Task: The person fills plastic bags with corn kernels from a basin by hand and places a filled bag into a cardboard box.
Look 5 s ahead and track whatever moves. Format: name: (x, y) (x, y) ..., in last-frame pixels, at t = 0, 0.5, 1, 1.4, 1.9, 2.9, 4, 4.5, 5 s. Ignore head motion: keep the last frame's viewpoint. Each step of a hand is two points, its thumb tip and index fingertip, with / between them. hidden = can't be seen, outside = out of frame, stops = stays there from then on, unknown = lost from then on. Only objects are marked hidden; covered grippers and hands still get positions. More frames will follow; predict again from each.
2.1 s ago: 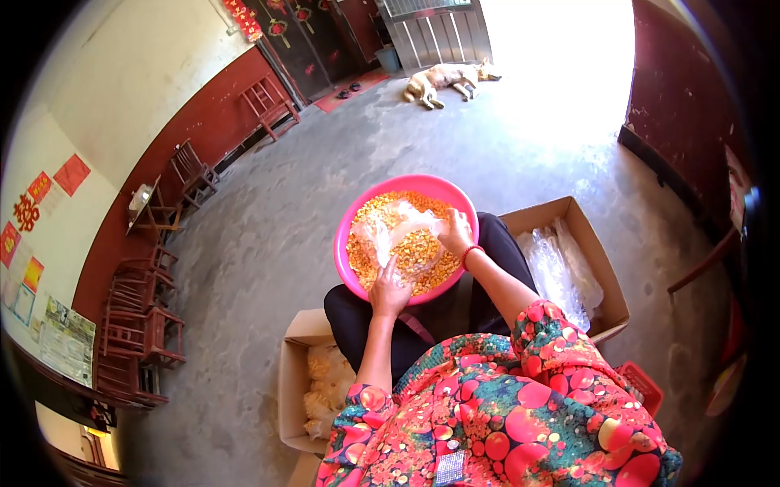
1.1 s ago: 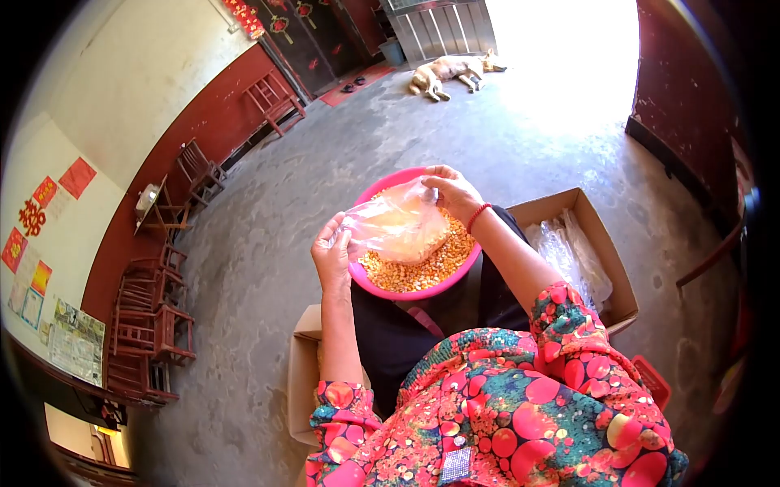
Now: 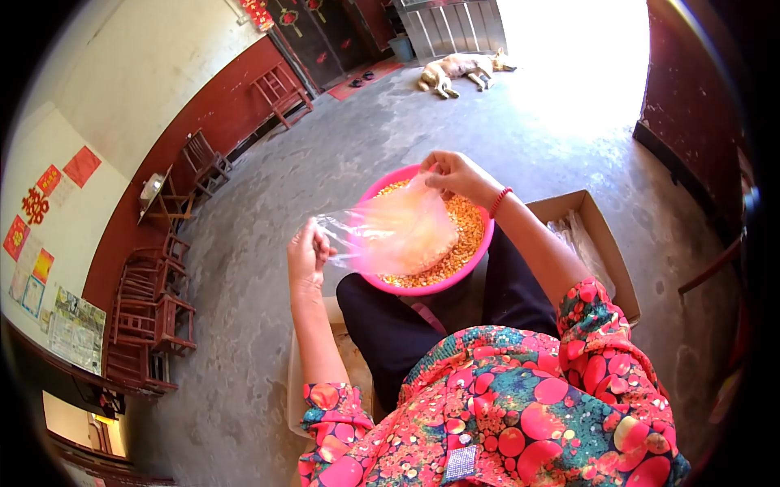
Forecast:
clear plastic bag of corn kernels: (402, 231) (404, 229) (397, 226) (401, 234) (403, 244) (454, 238) (464, 260) (420, 265) (441, 231)
left hand: (315, 221)/(326, 229) (330, 200)/(324, 182) (344, 184)/(353, 168) (385, 217)/(344, 183) (444, 262)/(432, 240) (431, 251)/(426, 236) (455, 269)/(440, 244) (431, 264)/(423, 253) (433, 259)/(436, 257)
right hand: (427, 182)/(424, 175) (430, 151)/(427, 138) (378, 177)/(367, 156) (367, 187)/(356, 163) (336, 210)/(323, 193) (423, 280)/(414, 254) (428, 245)/(426, 236) (401, 274)/(398, 269) (420, 232)/(414, 236)

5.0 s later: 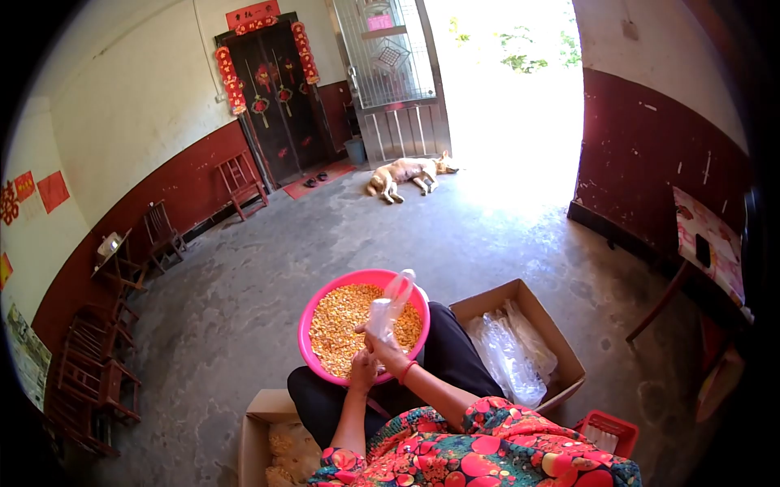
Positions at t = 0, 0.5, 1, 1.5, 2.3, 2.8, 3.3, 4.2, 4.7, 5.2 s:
clear plastic bag of corn kernels: (384, 329) (386, 333) (364, 352) (382, 364) (376, 366) (373, 375) (360, 360) (390, 362) (375, 362) (366, 361)
left hand: (377, 354)/(380, 352) (386, 359)/(381, 353) (389, 361)/(384, 357) (388, 356)/(385, 360) (385, 351)/(386, 356) (378, 352)/(382, 357) (384, 354)/(381, 359) (391, 360)/(386, 358) (394, 371)/(387, 358) (386, 364)/(391, 372)
right hand: (366, 330)/(360, 334) (366, 340)/(359, 346) (376, 355)/(374, 329) (380, 372)/(373, 346) (336, 419)/(303, 400) (380, 343)/(375, 336) (356, 388)/(348, 382) (387, 369)/(393, 366) (392, 372)/(405, 378) (387, 357)/(386, 367)

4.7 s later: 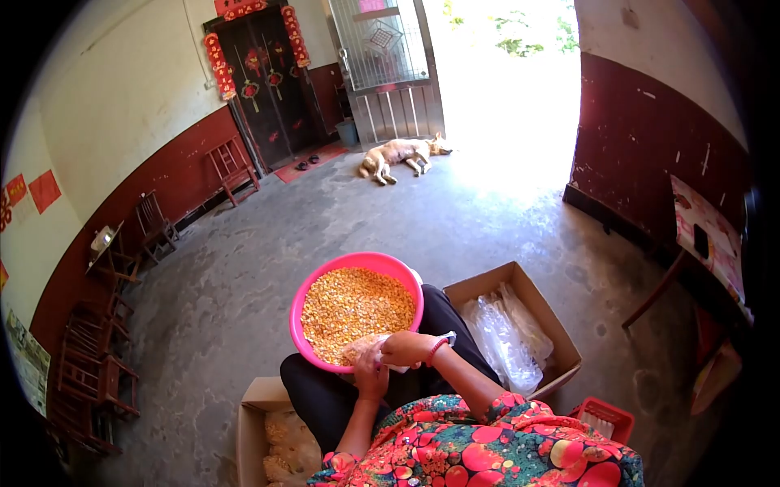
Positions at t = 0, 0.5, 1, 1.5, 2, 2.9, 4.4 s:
clear plastic bag of corn kernels: (368, 348) (358, 348) (369, 341) (366, 347) (362, 346) (253, 427) hidden
left hand: (387, 357)/(380, 344) (379, 351)/(385, 358) (390, 358)/(383, 360) (384, 357)/(382, 346) (335, 340)/(349, 352) (205, 405)/(223, 417) (327, 484)/outside
right hand: (385, 359)/(399, 364) (379, 344)/(379, 354) (380, 356)/(369, 343) (377, 351)/(369, 341) (405, 327)/(399, 326) stops

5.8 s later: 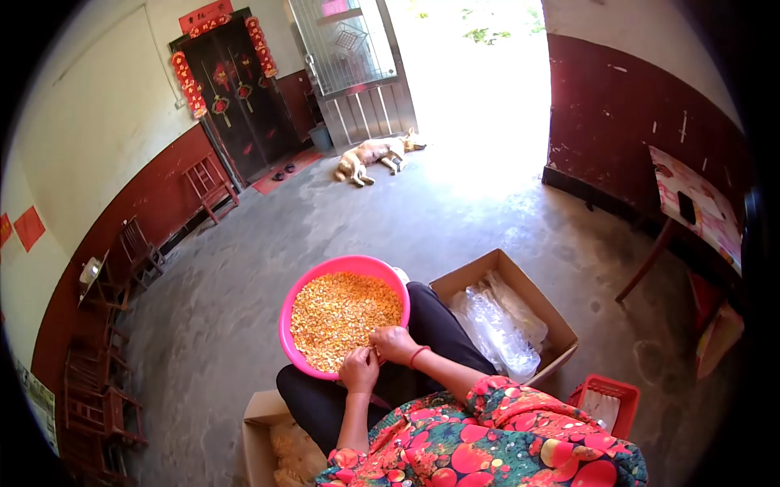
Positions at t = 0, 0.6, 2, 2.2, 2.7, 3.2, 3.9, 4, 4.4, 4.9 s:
pink plastic basin of corn kernels: (345, 317) (345, 316) (341, 318) (340, 318) (336, 319) (341, 318) (342, 318) (341, 318) (334, 322) (330, 329)
right hand: (372, 345)/(374, 343) (375, 351)/(377, 348) (375, 352)/(377, 349) (376, 351)/(377, 349) (374, 349)/(375, 349) (377, 350)/(377, 349) (389, 337)/(382, 338) (409, 318)/(402, 316) (514, 353)/(517, 346) (510, 369)/(515, 362)

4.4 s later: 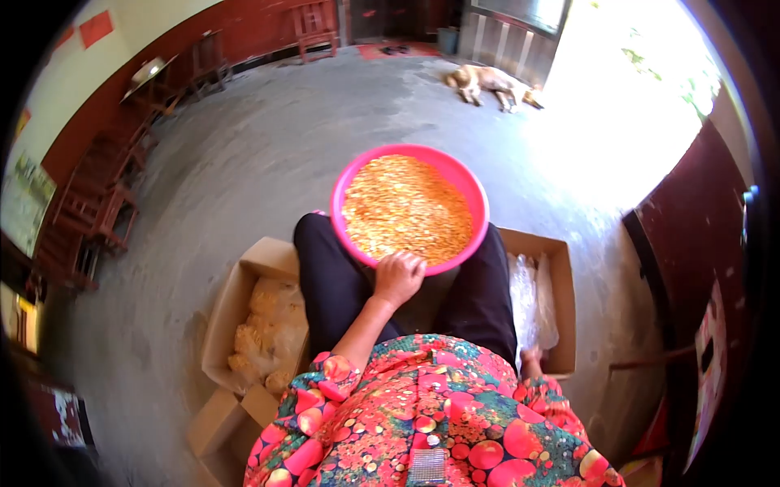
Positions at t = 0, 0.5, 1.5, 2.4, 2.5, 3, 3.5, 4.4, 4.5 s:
empty clear plastic bag: hidden hidden (519, 319) (537, 285) (535, 269) (471, 243) (443, 237) (437, 245) (436, 246)
pink plastic basin of corn kernels: (409, 209) (400, 214) (426, 213) (425, 212) (425, 212) (422, 206) stops
left hand: (424, 263)/(417, 269) (423, 264)/(416, 270) (427, 265)/(419, 268) (427, 265)/(419, 268) (427, 265)/(419, 267) (429, 279)/(425, 257) (404, 259)/(405, 249) (368, 243)/(378, 239) (379, 249)/(380, 241)
right hand: (523, 344)/(529, 338) (510, 354)/(516, 350) (505, 351)/(509, 349) (559, 267)/(563, 259) (547, 251)/(550, 241) (417, 258)/(410, 239) (472, 244)/(479, 223) (467, 256)/(470, 241) (467, 256)/(469, 242)

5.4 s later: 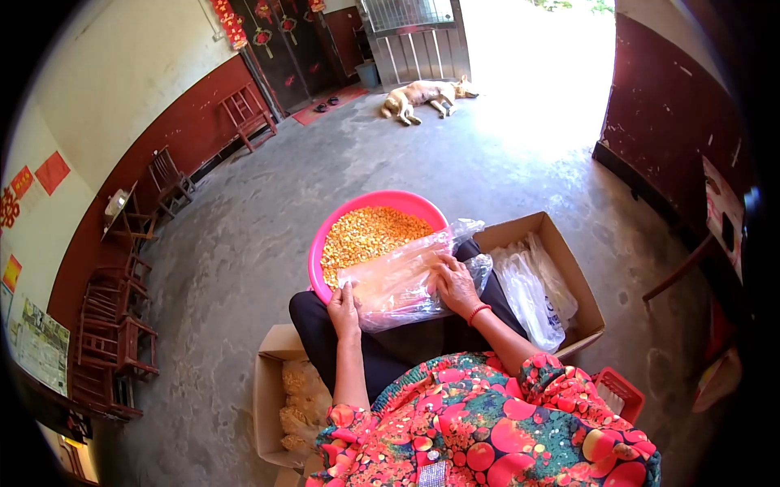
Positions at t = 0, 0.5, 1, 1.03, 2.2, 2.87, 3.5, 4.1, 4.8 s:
empty clear plastic bag: (402, 282) (402, 286) (398, 287) (398, 287) (399, 285) (411, 263) (413, 328) (380, 232) (413, 301)
left hand: (346, 285)/(353, 284) (339, 291)/(347, 288) (339, 294)/(347, 294) (339, 294)/(347, 294) (338, 295)/(345, 293) (348, 295)/(337, 287) (378, 293)/(381, 281) (397, 318)/(389, 284) (366, 318)/(365, 295)
right hand: (439, 278)/(436, 267) (440, 279)/(439, 261) (442, 277)/(440, 260) (443, 277)/(441, 261) (443, 267)/(448, 256) (448, 223)/(448, 220) (389, 325)/(381, 320) (418, 273)/(413, 221) (431, 305)/(421, 284)

